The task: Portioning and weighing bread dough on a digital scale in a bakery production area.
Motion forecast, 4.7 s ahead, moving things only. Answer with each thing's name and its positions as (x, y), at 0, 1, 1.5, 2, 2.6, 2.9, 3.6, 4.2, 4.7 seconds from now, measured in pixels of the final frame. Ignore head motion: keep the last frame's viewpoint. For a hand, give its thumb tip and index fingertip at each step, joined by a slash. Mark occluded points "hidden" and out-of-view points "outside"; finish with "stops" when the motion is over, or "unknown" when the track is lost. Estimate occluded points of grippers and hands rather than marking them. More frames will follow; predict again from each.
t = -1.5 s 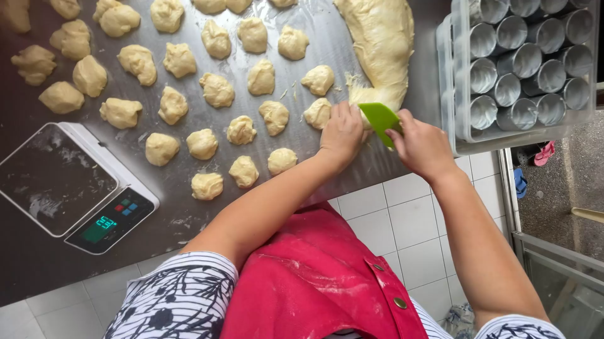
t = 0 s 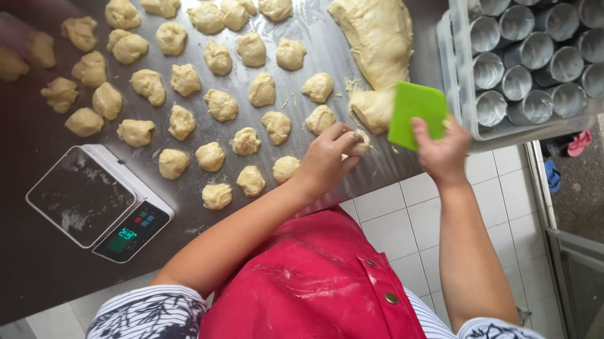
green plastic dough scraper: (417, 115) (426, 130) (433, 124) (419, 135) (404, 149) (386, 148) (416, 132) (434, 134) (461, 128)
small rounded dough portion: (357, 143) (90, 190) (79, 187) (88, 177) (368, 145) (366, 144) (324, 139) (104, 198) (83, 206)
left hand: (357, 158)/(358, 140) (125, 205)/(92, 171) (58, 191)/outside (104, 183)/(83, 168) (367, 149)/(364, 130) (356, 158)/(362, 140) (330, 148)/(333, 126) (126, 203)/(90, 181) (42, 213)/outside
right hand: (415, 119)/(419, 110) (431, 135)/(429, 129) (446, 126)/(438, 124) (424, 144)/(430, 138) (402, 151)/(414, 141) (388, 150)/(398, 136) (418, 132)/(425, 122) (438, 135)/(445, 128) (468, 123)/(462, 117)

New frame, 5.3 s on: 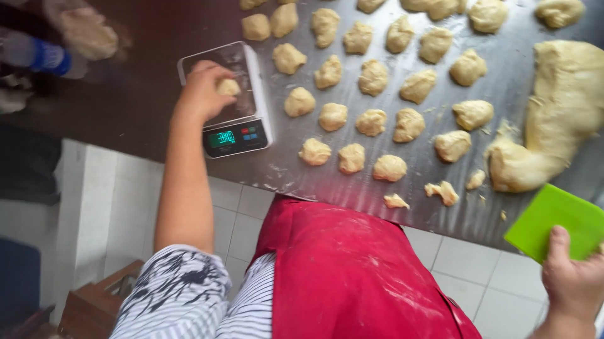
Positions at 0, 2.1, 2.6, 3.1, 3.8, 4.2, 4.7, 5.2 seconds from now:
green plastic dough scraper: (557, 226) (539, 221) (536, 193) (506, 183) (537, 203) (545, 212) (538, 211) (544, 214)
left hand: (232, 100)/(228, 74) (306, 13)/outside (488, 176)/(488, 160) (489, 192)/(495, 157) (480, 189)/(486, 173) (491, 180)/(502, 140) (488, 187)/(492, 181) (507, 171)/(526, 153)
right hand: (561, 228)/(568, 225) (542, 222)/(558, 224) (539, 194)/(554, 196) (512, 187)/(526, 180) (543, 206)/(558, 208) (550, 214)/(562, 218) (544, 212)/(555, 217) (549, 214)/(559, 221)

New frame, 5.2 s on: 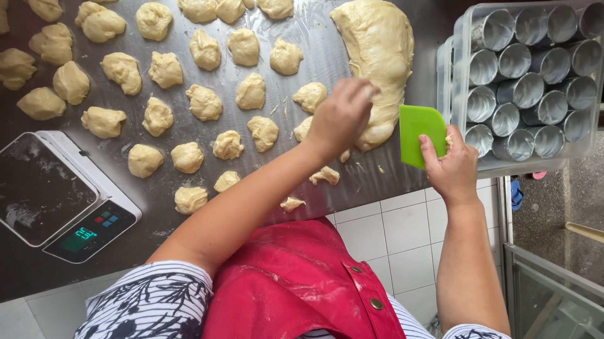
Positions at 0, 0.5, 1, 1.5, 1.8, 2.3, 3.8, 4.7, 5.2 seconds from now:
green plastic dough scraper: (422, 136) (379, 129) (394, 108) (413, 139) (388, 135) (377, 136) (356, 147) stops
plump teardrop-shaped dough piece: hidden (360, 133) (360, 125) (177, 146) (56, 190) (1, 222) (131, 196) (114, 180) (141, 183)
small oblong dough trimming: (344, 155) (344, 155) (344, 155) (187, 184) (85, 181) (40, 217) hidden (179, 174) (193, 185)
left hand: (372, 115)/(376, 92) (359, 134)/(359, 120) (356, 126)/(355, 103) (151, 146)/(156, 104) (31, 196)/(25, 164) outside (89, 197)/(116, 154) (75, 181)/(86, 154) (105, 185)/(125, 145)
right hand: (421, 136)/(433, 138) (380, 128)/(390, 122) (401, 105)/(406, 100) (420, 143)/(427, 141) (389, 140)/(398, 138) (379, 141)/(399, 122) (221, 164)/(223, 163) (488, 205)/(506, 205) (494, 195)/(504, 182)

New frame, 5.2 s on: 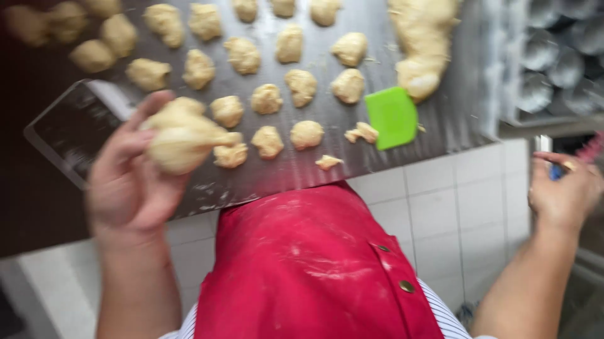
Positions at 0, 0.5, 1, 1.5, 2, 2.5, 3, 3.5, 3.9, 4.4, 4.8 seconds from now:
plump teardrop-shaped dough piece: (181, 136) (195, 147) (154, 149) (105, 150) (117, 138) (87, 135) (105, 133) (104, 150) (104, 150) (118, 141) (87, 139)
ragged lump of scrap dough: (361, 133) (361, 133) (361, 133) (361, 133) (361, 133) (361, 133) (366, 126) (377, 124) (378, 130) (357, 137) (345, 151)
small oblong dough trimming: (232, 138) (248, 139) (266, 139) (389, 59) (407, 52) (397, 52) hidden hidden hidden hidden hidden
left hand: (147, 134)/(166, 97) (157, 139)/(182, 106) (119, 151)/(136, 114) (119, 155)/(88, 107) (131, 143)/(120, 123) (103, 143)/(95, 122) (115, 143)/(101, 114) (64, 145)/(61, 124) (64, 151)/(40, 130) (144, 148)/(110, 130) (90, 134)/(82, 120)
right hand: (531, 168)/(543, 155) (242, 169)/(222, 123) (272, 143)/(267, 130) (393, 59)/(399, 45) (415, 63)/(416, 48) (399, 62)/(396, 49) (384, 126)/(380, 104) (395, 121)/(400, 116) (396, 126)/(405, 107) (371, 137)/(372, 119) (350, 158)/(346, 141)

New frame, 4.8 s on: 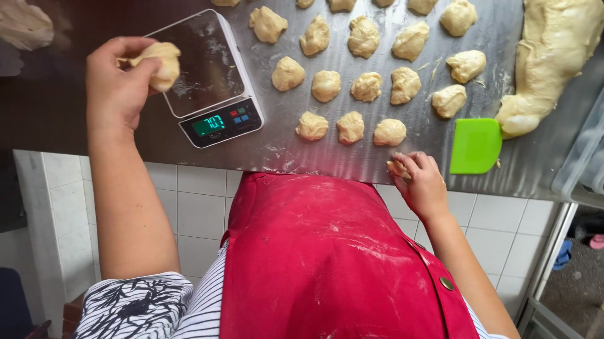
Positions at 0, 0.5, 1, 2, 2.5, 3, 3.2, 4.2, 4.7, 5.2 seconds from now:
plump teardrop-shaped dough piece: (159, 66) (159, 100) (127, 140) (144, 120) (148, 134) (149, 129) (159, 123) (313, 150) (327, 155) (343, 160)
ragged lump of scrap dough: (399, 169) (314, 96) (164, 75) (103, 40) stops
left hand: (161, 62)/(157, 45) (155, 111)/(119, 50) (125, 148)/(103, 102) (139, 123)/(131, 84) (128, 111)/(152, 92) (135, 109)/(160, 91) (144, 104)/(171, 86) (303, 126)/(312, 115) (321, 129)/(321, 116) (337, 134)/(332, 120)
right hand: (393, 176)/(396, 159) (322, 121)/(327, 74) (207, 91)/(191, 27) (239, 54)/(238, 37) (278, 40)/(256, 40) (325, 52)/(294, 61) (380, 55)/(342, 72) outside/(603, 220) outside/(583, 234) (570, 222)/(549, 214)

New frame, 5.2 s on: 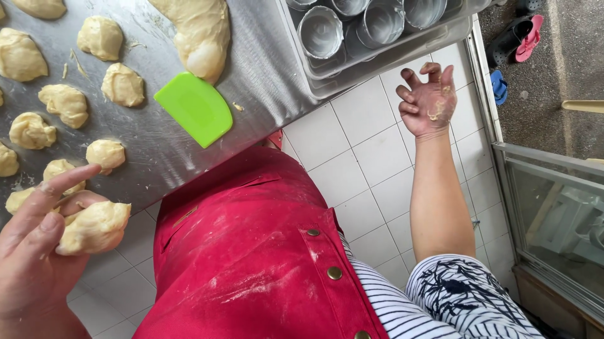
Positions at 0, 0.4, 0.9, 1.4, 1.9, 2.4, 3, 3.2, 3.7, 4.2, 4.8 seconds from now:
plump teardrop-shaped dough piece: (93, 228) (98, 225) (98, 224) (78, 228) (101, 225) (57, 259) outside outside outside outside outside
left hand: (52, 218)/(88, 181) (61, 214)/(93, 181) (58, 214)/(91, 180) (31, 222)/(69, 183) (111, 243)/(89, 176) (61, 274)/(51, 228) outside outside outside outside outside
right hand: (453, 64)/(428, 71) (400, 83)/(384, 89) (391, 75)/(376, 85) (456, 72)/(463, 67) (295, 136)/(297, 108) (89, 248)/(62, 238) outside outside outside outside outside

